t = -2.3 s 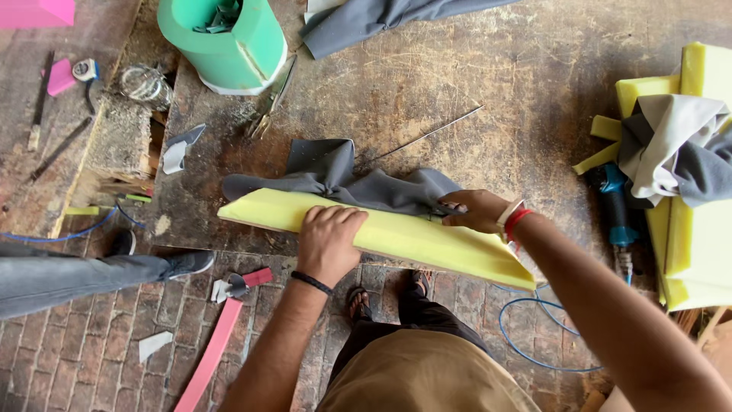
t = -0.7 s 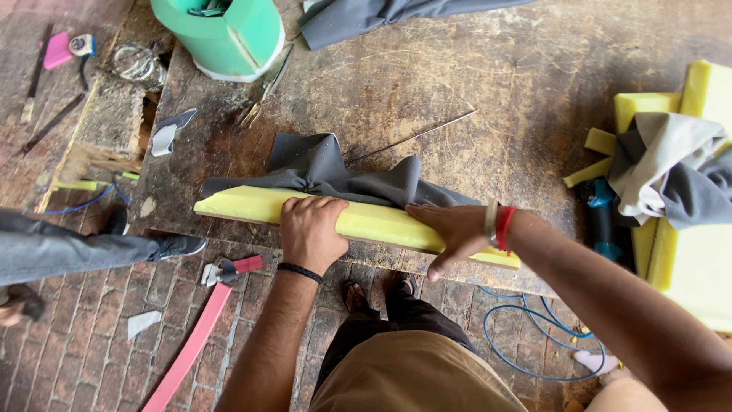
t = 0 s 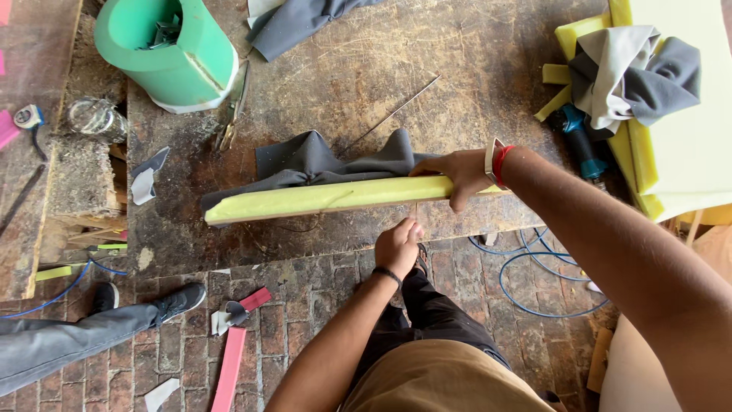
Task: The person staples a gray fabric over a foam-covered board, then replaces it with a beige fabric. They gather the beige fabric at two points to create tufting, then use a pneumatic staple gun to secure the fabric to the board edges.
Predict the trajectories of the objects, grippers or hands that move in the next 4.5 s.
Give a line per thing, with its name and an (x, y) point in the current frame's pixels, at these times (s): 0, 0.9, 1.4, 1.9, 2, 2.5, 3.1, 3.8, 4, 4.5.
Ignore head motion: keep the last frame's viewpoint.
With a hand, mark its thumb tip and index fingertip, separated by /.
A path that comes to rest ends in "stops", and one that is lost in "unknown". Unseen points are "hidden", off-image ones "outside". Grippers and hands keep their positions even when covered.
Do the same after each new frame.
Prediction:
yellow foam-covered board: (355, 197) (354, 203) (380, 129) (379, 126) (376, 125) (359, 118) (361, 102) (357, 108) (348, 113) (332, 154)
beige fabric with gray backing: (337, 164) (362, 160) (378, 100) (361, 97) (260, 138) (224, 138) (227, 116) (334, 81) (318, 87) (309, 119)
blue pneumatic staple gun: (578, 141) (578, 141) (584, 112) (523, 179) (477, 210) (403, 178) (406, 174) (516, 140) (506, 160) (506, 160)
left hand: (414, 224)/(418, 231) (431, 212)/(427, 226) (425, 109)/(422, 129) (424, 84)/(422, 106) (422, 79)/(419, 104) (412, 68)/(406, 91) (409, 58)/(404, 78) (414, 82)/(409, 109) (411, 94)/(407, 115) (272, 164)/(268, 164)
right hand: (460, 214)/(411, 178) (449, 220)/(408, 180) (563, 135)/(599, 104) (518, 194)/(527, 176) (492, 228)/(497, 187) (409, 197)/(415, 162) (421, 187)/(423, 153) (509, 138)/(523, 105) (480, 103)/(477, 74) (370, 153)/(348, 128)

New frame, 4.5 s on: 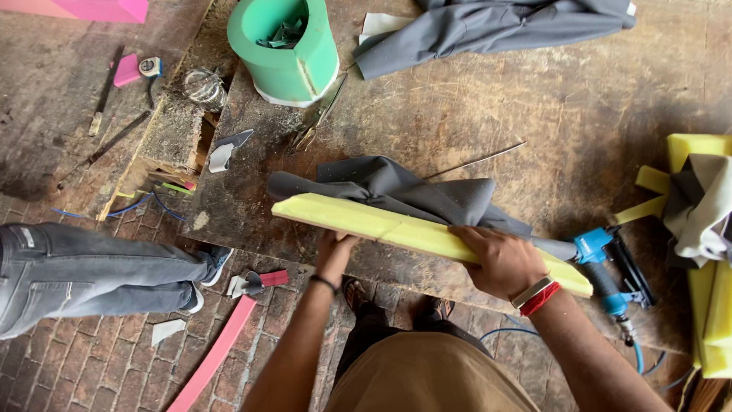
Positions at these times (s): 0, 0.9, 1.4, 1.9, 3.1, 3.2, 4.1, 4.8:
yellow foam-covered board: (423, 238) (368, 267) (366, 272) (353, 273) (362, 282) (363, 282) (359, 229) (383, 174)
beige fabric with gray backing: (412, 195) (377, 213) (376, 203) (380, 208) (377, 220) (376, 218) (313, 189) (336, 152)
blue pneumatic staple gun: (609, 269) (609, 269) (609, 269) (609, 269) (609, 269) (609, 269) (609, 269) (582, 271)
left hand: (358, 223)/(352, 215) (320, 278)/(330, 287) (327, 291)/(335, 293) (301, 302)/(298, 311) (310, 285)/(306, 301) (310, 285)/(307, 298) (276, 210)/(283, 226) (273, 130)/(281, 147)
right hand: (468, 260)/(453, 224) (396, 291)/(395, 242) (351, 219)/(352, 215) (347, 230)/(338, 211) (337, 249)/(340, 244) (338, 262)/(339, 250) (308, 258)/(299, 233) (541, 281)/(562, 276)

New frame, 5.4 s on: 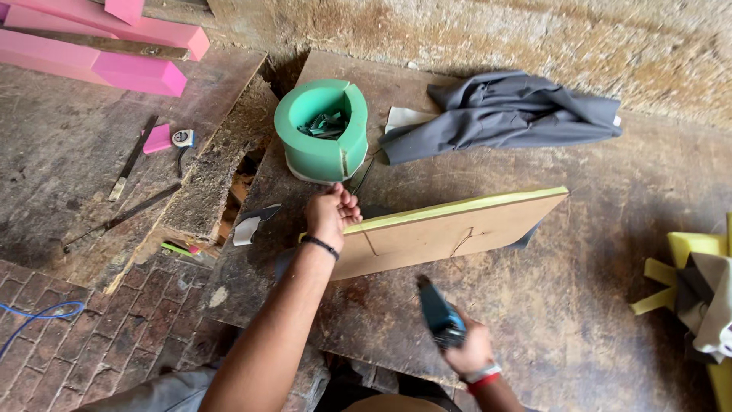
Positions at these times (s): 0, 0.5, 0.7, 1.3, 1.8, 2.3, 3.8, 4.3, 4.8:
yellow foam-covered board: (429, 232) (432, 234) (434, 232) (429, 228) (435, 229) (457, 259) (354, 293) (366, 299) (366, 299)
beige fabric with gray backing: (523, 239) (524, 241) (525, 237) (521, 231) (518, 232) (413, 233) (347, 245) (479, 306) (479, 306)
blue pneumatic staple gun: (440, 312) (378, 288) (379, 289) (386, 282) (452, 290) (526, 336) stops
large metal scissors: (363, 177) (363, 177) (363, 177) (363, 177) (363, 177) (363, 177) (357, 186) (339, 311) (317, 324)
left hand: (339, 185)/(342, 198) (343, 185)/(346, 190) (343, 182)/(346, 192) (340, 182)/(343, 183) (337, 186)/(340, 197) (363, 246)/(370, 268) (252, 284)/(262, 285) (252, 264)/(266, 268) (244, 282)/(255, 285)
right hand: (445, 336)/(447, 308) (380, 314)/(388, 276) (378, 308)/(386, 273) (386, 298)/(394, 267) (448, 305)/(457, 281) (511, 291)/(533, 260) (359, 205)/(359, 205) (367, 334)/(371, 360) (331, 354)/(351, 371)

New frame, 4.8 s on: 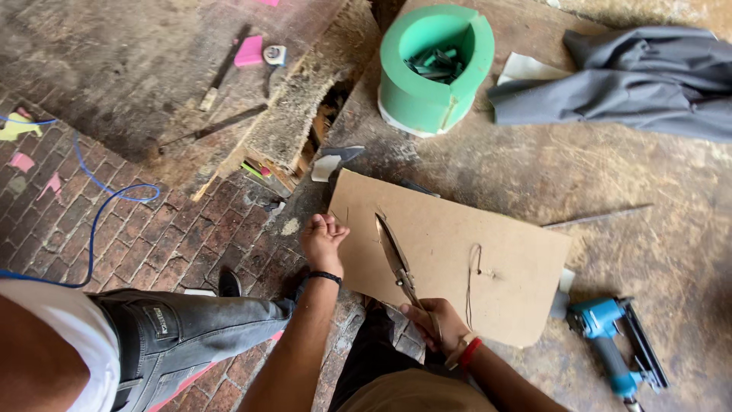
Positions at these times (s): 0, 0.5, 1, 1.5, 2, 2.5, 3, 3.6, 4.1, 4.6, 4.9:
yellow foam-covered board: (446, 257) (446, 257) (446, 257) (446, 257) (440, 264) (461, 259) (447, 294) (448, 292) (447, 287) (447, 295) (440, 284)
beige fabric with gray backing: (563, 293) (563, 293) (563, 293) (530, 260) (496, 227) (461, 192) (454, 235) (446, 285) (449, 291) (453, 294) (441, 283)
large metal scissors: (403, 275) (538, 347) (513, 320) (522, 178) (495, 168) stops
left hand: (325, 211)/(335, 216) (487, 267)/(480, 259) (470, 264)/(466, 271) (285, 333)/(278, 328) (227, 319)/(219, 307) (299, 252)/(315, 241) (414, 258)/(433, 224) (400, 354)/(392, 337) (444, 272)/(439, 213) (463, 255)/(450, 238) (442, 227)/(425, 219)
right hand: (406, 306)/(423, 328) (538, 383)/(549, 407) (515, 356)/(532, 381) (505, 189)/(506, 207) (436, 223)/(454, 201) (470, 279)/(463, 258) (472, 299)/(475, 282) (496, 343)/(496, 343) (454, 347)/(449, 353) (458, 339)/(465, 340) (469, 363)/(473, 360)

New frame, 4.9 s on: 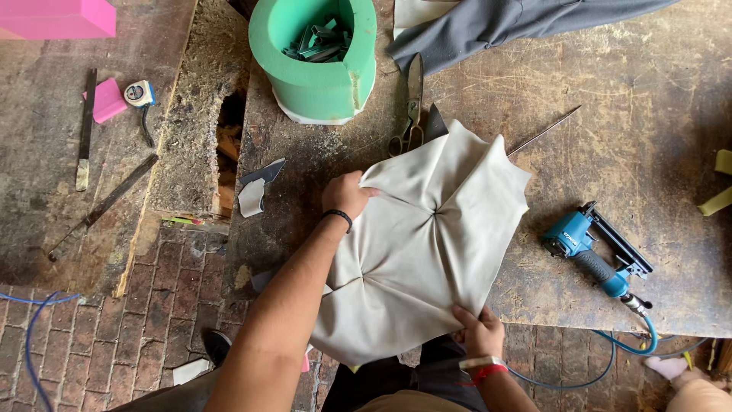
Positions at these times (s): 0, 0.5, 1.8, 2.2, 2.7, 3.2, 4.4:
yellow foam-covered board: (400, 246) (403, 245) (394, 255) (394, 255) (394, 255) (394, 255) (409, 270)
beige fabric with gray backing: (406, 243) (409, 239) (392, 254) (394, 253) (391, 252) (397, 259) (409, 266)
left hand: (379, 189)/(359, 188) (375, 183)/(362, 164) (294, 278)/(274, 267) (308, 240)/(297, 237) (313, 316)/(264, 312) (322, 336)/(313, 332) (406, 295)/(409, 289)
right hand: (456, 310)/(459, 305) (476, 263)/(473, 254) (393, 264)/(387, 231) (400, 273)/(390, 239) (400, 266)/(389, 242) (452, 278)/(455, 259) (450, 313)/(454, 306)

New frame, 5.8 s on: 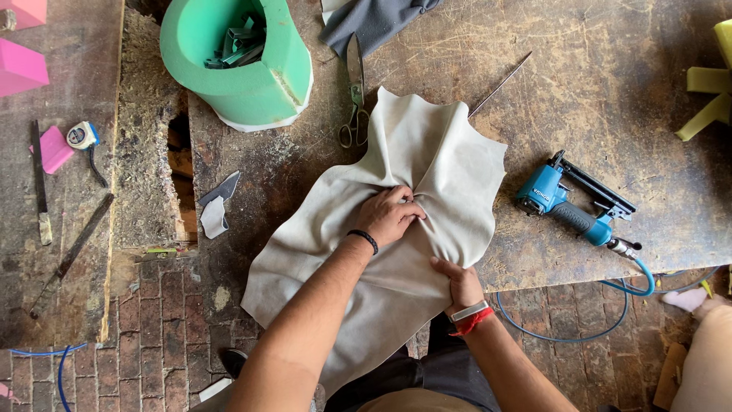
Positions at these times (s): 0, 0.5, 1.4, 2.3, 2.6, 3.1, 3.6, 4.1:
yellow foam-covered board: (383, 240) (390, 239) (398, 245) (400, 246) (398, 248) (403, 249) stops
beige fabric with gray backing: (383, 235) (390, 237) (398, 240) (400, 242) (399, 245) (404, 244) stops
left hand: (414, 218)/(421, 217) (399, 226)/(401, 223) (424, 271)/(441, 244) (444, 293)/(447, 285) (433, 249)/(449, 246) (431, 220)/(438, 221) stops
right hand: (435, 261)/(433, 257) (437, 281)/(445, 275) (449, 294)/(454, 283) (453, 297)/(454, 289) (450, 299)/(454, 306) (452, 301)/(455, 305) (450, 298)/(451, 301) (464, 301)/(468, 308)

